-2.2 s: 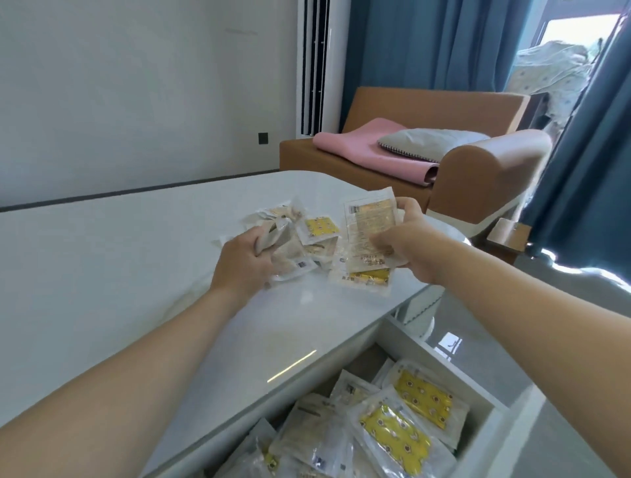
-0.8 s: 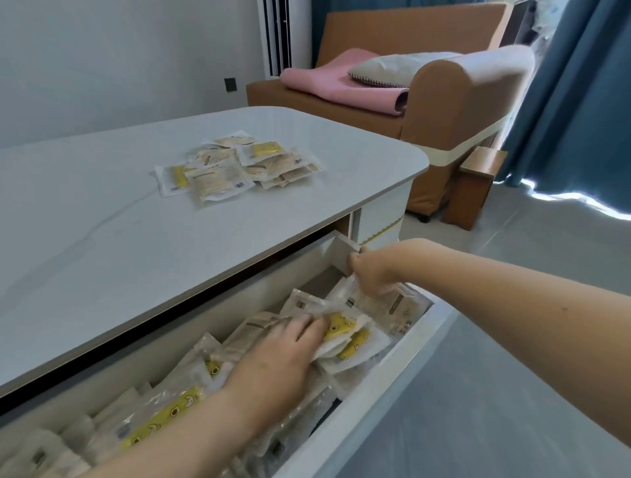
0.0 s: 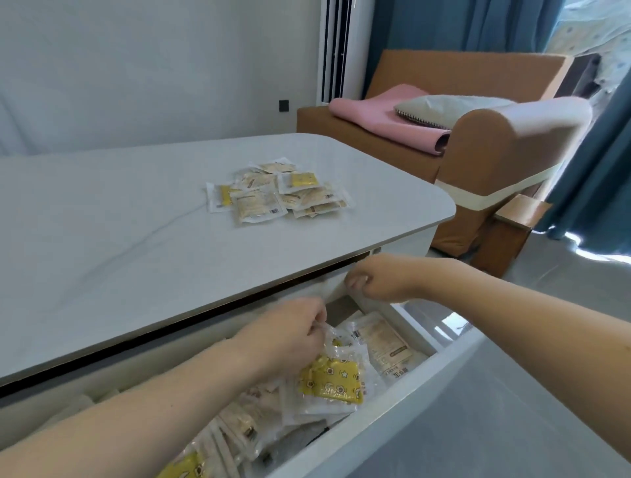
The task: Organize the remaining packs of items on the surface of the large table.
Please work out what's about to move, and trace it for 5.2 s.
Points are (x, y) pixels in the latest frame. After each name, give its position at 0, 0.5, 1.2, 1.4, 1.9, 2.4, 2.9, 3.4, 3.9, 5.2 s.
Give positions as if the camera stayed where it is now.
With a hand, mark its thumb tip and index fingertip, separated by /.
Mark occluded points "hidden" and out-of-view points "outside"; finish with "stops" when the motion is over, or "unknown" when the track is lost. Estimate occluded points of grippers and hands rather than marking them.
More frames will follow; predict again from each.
bunch of beige printed packs: (256, 204) (256, 204) (265, 205) (262, 207) (258, 209) (258, 214) (249, 216) (251, 214) (332, 378) (319, 383)
bunch of yellow patterned packs: (301, 181) (301, 181) (301, 181) (297, 182) (297, 186) (304, 183) (322, 168) (353, 223) (380, 322) (349, 357)
left hand: (324, 318)/(326, 320) (248, 224)/(240, 202) (278, 215)/(261, 200) (275, 212)/(254, 199) (266, 210)/(234, 200) (253, 207)/(229, 199) (236, 203)/(218, 183) (254, 205)/(242, 175) (332, 356)/(310, 329) (312, 351)/(296, 356)
right hand: (365, 282)/(342, 283) (321, 188)/(326, 178) (300, 197)/(305, 186) (293, 189)/(305, 186) (301, 186)/(309, 186) (296, 189)/(326, 180) (330, 170)/(334, 167) (361, 233)/(355, 216) (394, 330)/(383, 303) (350, 323)/(344, 304)

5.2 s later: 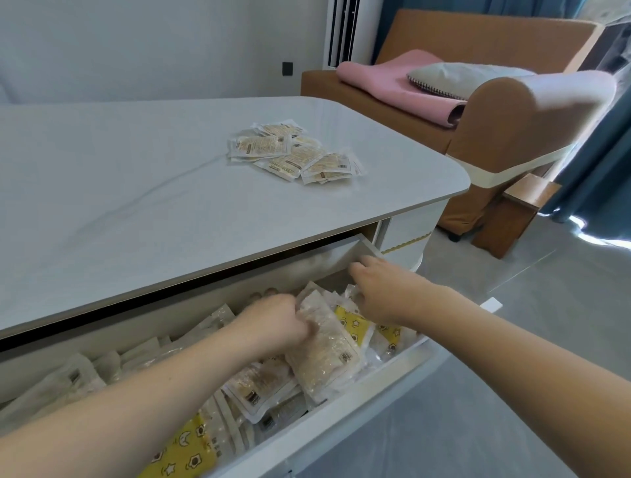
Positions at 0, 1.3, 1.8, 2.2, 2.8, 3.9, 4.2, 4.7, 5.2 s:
bunch of beige printed packs: (325, 350) (280, 357) (280, 357) (280, 357) (280, 357) (280, 357) hidden hidden hidden
bunch of yellow patterned packs: (357, 325) (322, 333) (322, 333) (322, 333) (322, 333) hidden hidden hidden hidden
left hand: (315, 320)/(298, 323) (247, 392)/(248, 374) (256, 368)/(252, 342) (254, 307)/(277, 282) (243, 327)/(242, 318) (208, 370)/(205, 367) (197, 384)/(192, 388) (228, 436)/(224, 391) (188, 399)/(170, 402)
right hand: (355, 293)/(349, 274) (329, 279)/(328, 271) (330, 292)/(330, 276) (335, 288)/(340, 282) (329, 260)/(329, 244) (311, 324)/(292, 300) (305, 354)/(282, 308) (256, 351)/(268, 326) (273, 343)/(273, 326)

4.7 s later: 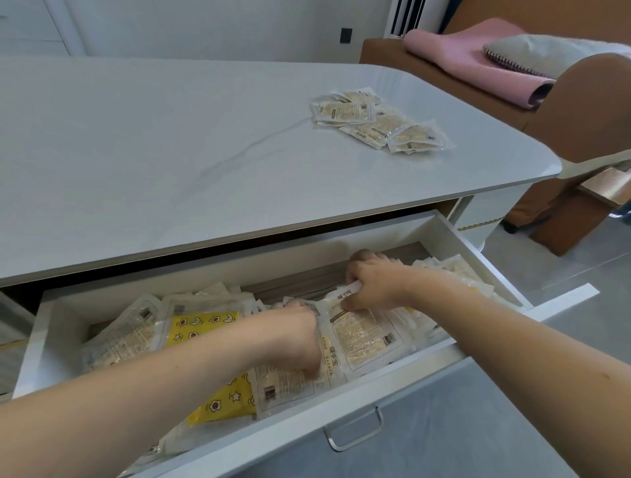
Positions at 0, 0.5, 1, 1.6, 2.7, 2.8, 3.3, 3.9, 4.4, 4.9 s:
left hand: (318, 370)/(308, 334) (289, 333)/(278, 332) (291, 340)/(275, 340) (292, 370)/(299, 310) (299, 327)/(295, 314) (312, 270)/(310, 278) (296, 291)/(307, 293) (333, 114)/(334, 105) (347, 117)/(342, 102) (334, 121)/(327, 119)
right hand: (339, 304)/(346, 284) (356, 299)/(351, 285) (336, 304)/(331, 301) (311, 302)/(337, 315) (338, 270)/(349, 277) (341, 276)/(346, 278) (365, 270)/(347, 265) (421, 110)/(421, 107) (411, 130)/(419, 118) (371, 133)/(407, 125)

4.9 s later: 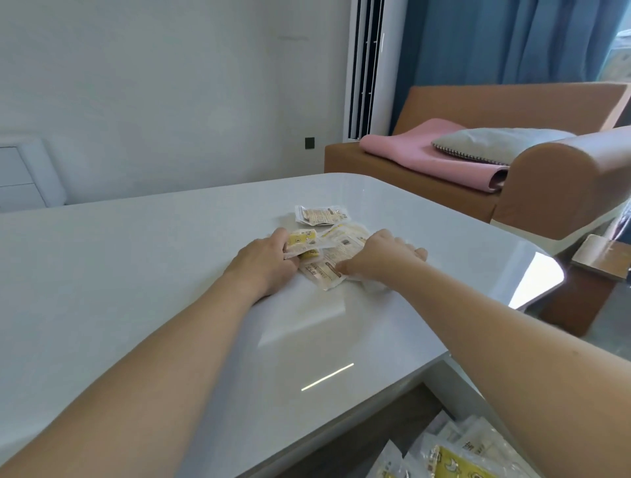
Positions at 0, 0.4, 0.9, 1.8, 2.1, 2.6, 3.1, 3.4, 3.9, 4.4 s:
bunch of beige printed packs: (302, 244) (283, 275) (277, 288) (256, 465) outside outside stops
bunch of clear beige packs: (340, 251) (334, 253) (327, 252) (413, 346) outside outside outside outside stops
left hand: (293, 254)/(285, 253) (293, 286)/(259, 286) (296, 302)/(259, 265) (236, 462)/(252, 416) outside outside outside outside (289, 262)/(286, 251) (333, 246)/(313, 229)
right hand: (337, 263)/(377, 246) (346, 247)/(357, 254) (353, 244)/(359, 258) (461, 325)/(449, 300) (418, 416)/(410, 431) outside outside outside (387, 240)/(411, 235) (373, 262)/(406, 260)

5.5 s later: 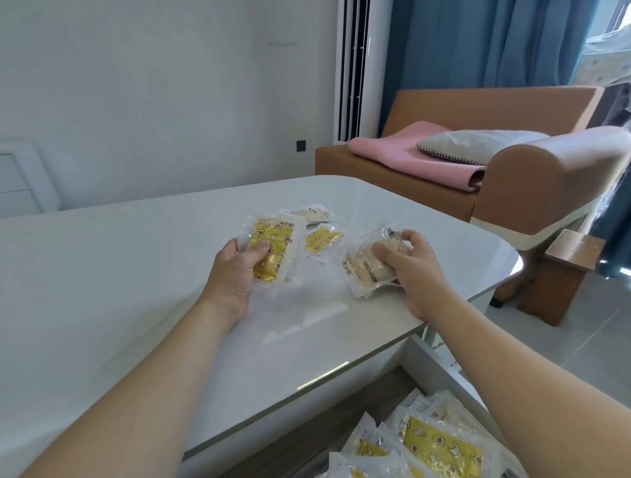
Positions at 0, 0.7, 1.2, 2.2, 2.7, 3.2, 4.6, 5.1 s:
bunch of yellow patterned packs: (271, 249) (192, 401) outside outside stops
bunch of beige printed packs: (373, 261) (336, 392) outside outside outside stops
bunch of beige and yellow packs: (313, 215) (313, 215) (313, 215) (313, 215) (313, 215) (313, 215) (293, 253) (284, 234)
yellow patterned pack: (321, 239) (321, 239) (321, 239) (321, 239) (321, 239) (321, 239) (355, 245) (350, 247)
left hand: (269, 244)/(267, 240) (190, 368)/(191, 357) outside outside (189, 321)/(196, 291) (271, 241)/(262, 234) (287, 259)/(287, 251) (288, 241)/(273, 236)
right hand: (374, 245)/(387, 237) (334, 380)/(314, 358) outside outside (310, 337)/(302, 335) (330, 250)/(344, 235) (359, 237)/(365, 227) (355, 237)/(357, 230)

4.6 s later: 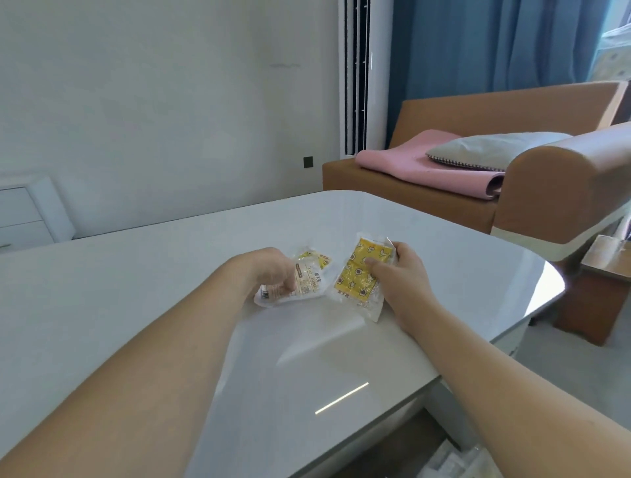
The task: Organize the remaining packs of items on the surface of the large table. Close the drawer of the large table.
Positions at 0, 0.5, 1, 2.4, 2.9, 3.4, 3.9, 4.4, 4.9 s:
bunch of beige and yellow packs: (296, 280) (282, 261) (242, 353) outside hidden hidden hidden hidden hidden
yellow patterned pack: (364, 270) (357, 273) (348, 374) outside outside outside outside outside hidden
left hand: (289, 287)/(289, 277) (287, 267)/(271, 264) (234, 332)/(240, 340) outside unknown
right hand: (368, 260)/(374, 248) (363, 261)/(365, 253) (364, 342)/(358, 330) outside outside unknown

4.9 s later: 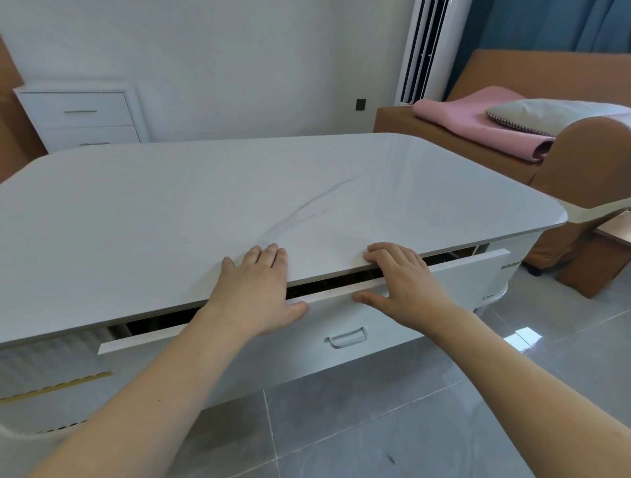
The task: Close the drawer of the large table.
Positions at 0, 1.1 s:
left hand: (307, 300)/(281, 244) (301, 288)/(279, 255)
right hand: (354, 294)/(366, 256) (351, 282)/(365, 259)

